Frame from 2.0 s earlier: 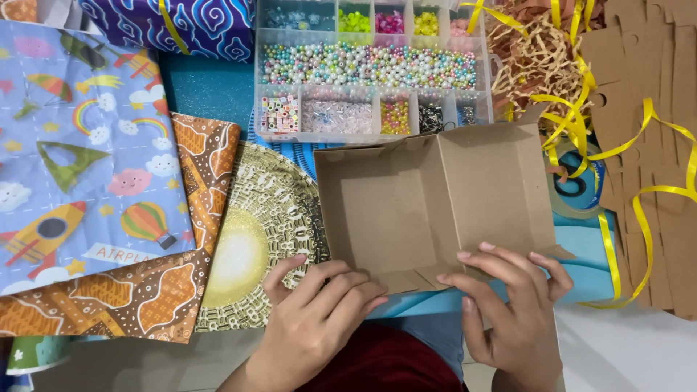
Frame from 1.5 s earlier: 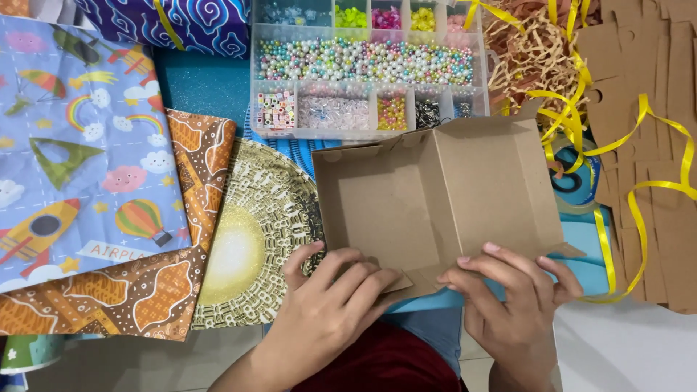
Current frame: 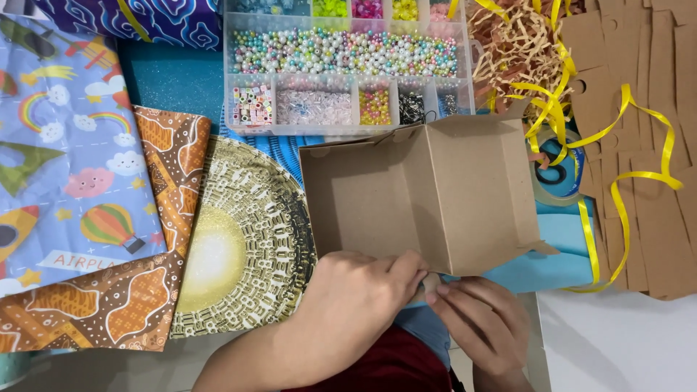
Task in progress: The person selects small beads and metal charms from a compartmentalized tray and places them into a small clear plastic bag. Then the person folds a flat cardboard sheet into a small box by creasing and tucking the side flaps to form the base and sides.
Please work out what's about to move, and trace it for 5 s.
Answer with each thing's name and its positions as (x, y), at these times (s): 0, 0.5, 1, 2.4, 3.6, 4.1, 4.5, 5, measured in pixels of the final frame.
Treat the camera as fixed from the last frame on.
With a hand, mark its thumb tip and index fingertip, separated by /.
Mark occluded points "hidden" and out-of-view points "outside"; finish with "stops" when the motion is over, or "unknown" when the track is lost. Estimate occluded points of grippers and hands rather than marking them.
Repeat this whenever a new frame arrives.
brown cardboard box with hinged lid: (423, 198) (427, 200) (426, 199) (407, 200) (411, 216) (409, 219) (413, 226) (411, 226)
left hand: (418, 270)/(399, 285) (422, 268)/(411, 284) (411, 267)/(423, 284) (424, 292)/(410, 297) (342, 338)/(337, 316) (343, 336)/(334, 319) (344, 342)/(338, 323) (331, 341)/(338, 331)
right hand: (435, 291)/(432, 296) (438, 303)/(431, 303) (445, 296)/(439, 299) (448, 291)/(448, 278) (380, 352)/(370, 333) (369, 353)/(370, 352) (372, 354)/(375, 348) (358, 347)/(366, 336)

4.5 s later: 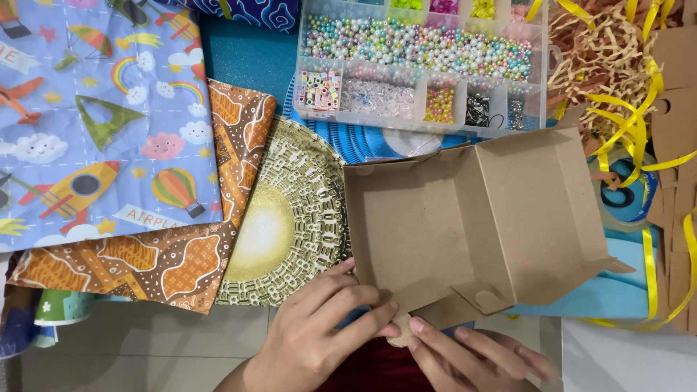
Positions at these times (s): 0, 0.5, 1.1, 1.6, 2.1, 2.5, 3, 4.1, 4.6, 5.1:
brown cardboard box with hinged lid: (477, 223) (477, 223) (475, 224) (473, 223) (413, 205) (383, 214) (391, 209) stops
left hand: (399, 328)/(393, 309) (387, 325)/(393, 316) (409, 340)/(406, 315) (400, 330)/(406, 323) (294, 284)/(324, 278) (311, 334)/(324, 315) (517, 311)/(508, 285) (510, 296)/(522, 304) (517, 294)/(533, 291) (535, 304)/(508, 301)
right hand: (414, 347)/(418, 341) (402, 338)/(412, 328) (437, 354)/(420, 325) (425, 315)/(426, 321) (476, 304)/(515, 316) (524, 299)/(529, 271) (535, 294)/(536, 291) (559, 298)/(566, 295) (514, 312)/(553, 313) (514, 305)/(522, 311)

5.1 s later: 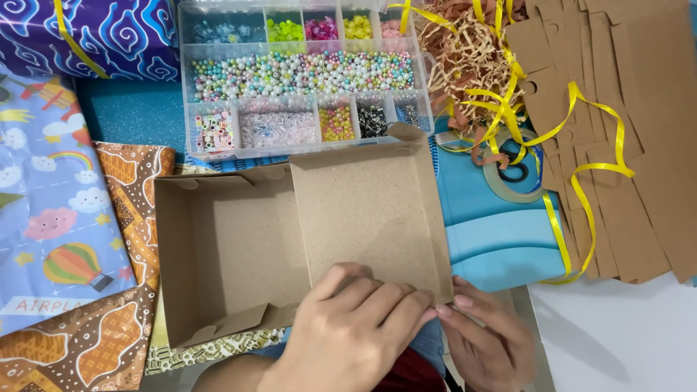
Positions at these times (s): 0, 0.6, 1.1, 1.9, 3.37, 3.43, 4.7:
brown cardboard box with hinged lid: (301, 240) (297, 242) (292, 242) (299, 243) (308, 259) (302, 258) (282, 316)
left hand: (433, 300)/(415, 303) (411, 281)/(405, 301) (391, 273)/(395, 305) (416, 284)/(400, 305) (397, 358)/(404, 350) (379, 358)/(397, 351) outside
right hand: (438, 300)/(442, 304) (435, 326)/(430, 320) (436, 324)/(430, 313) (436, 312)/(437, 286) (477, 313)/(474, 280) (480, 287)/(483, 265) (358, 315)/(369, 209)

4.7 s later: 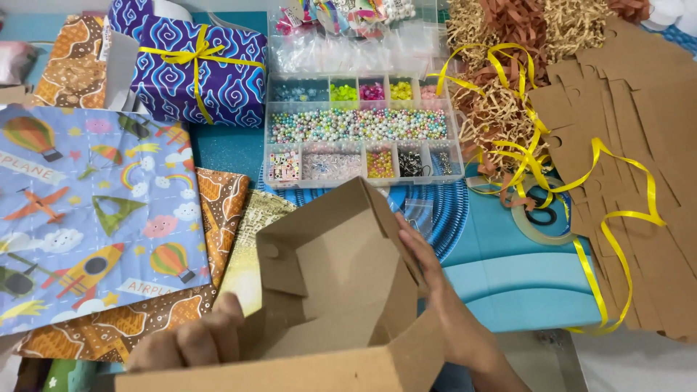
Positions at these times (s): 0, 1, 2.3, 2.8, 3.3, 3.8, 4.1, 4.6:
brown cardboard box with hinged lid: (332, 305) (417, 276) (428, 254) (431, 253) stops
left hand: (141, 388)/(183, 368) (282, 301)/(291, 240) (338, 351)/(342, 345) (352, 341)/(353, 331) (348, 342)/(347, 335) (353, 337)/(361, 321) (341, 340)/(368, 325) (353, 341)/(365, 338)
right hand: (392, 320)/(405, 232) (453, 304)/(538, 302) (390, 339)/(386, 339) (380, 362)/(379, 348) (391, 347)/(376, 365) (392, 357)/(377, 351) (397, 363)/(386, 349) (400, 366)/(387, 343)

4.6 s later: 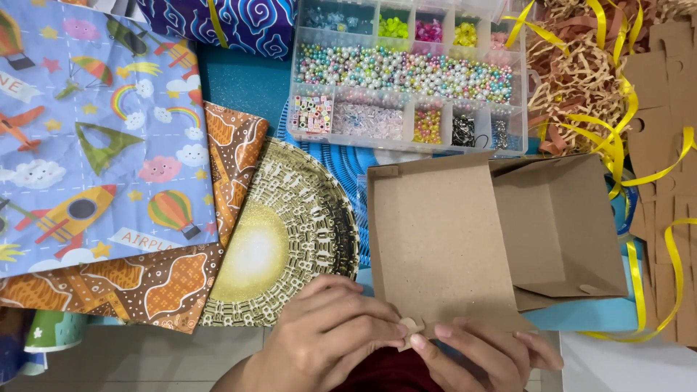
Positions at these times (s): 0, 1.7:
brown cardboard box with hinged lid: (495, 240) (480, 262)
left hand: (391, 338)/(401, 333) (365, 315)/(359, 236)
right hand: (434, 364)/(417, 333) outside/(466, 378)

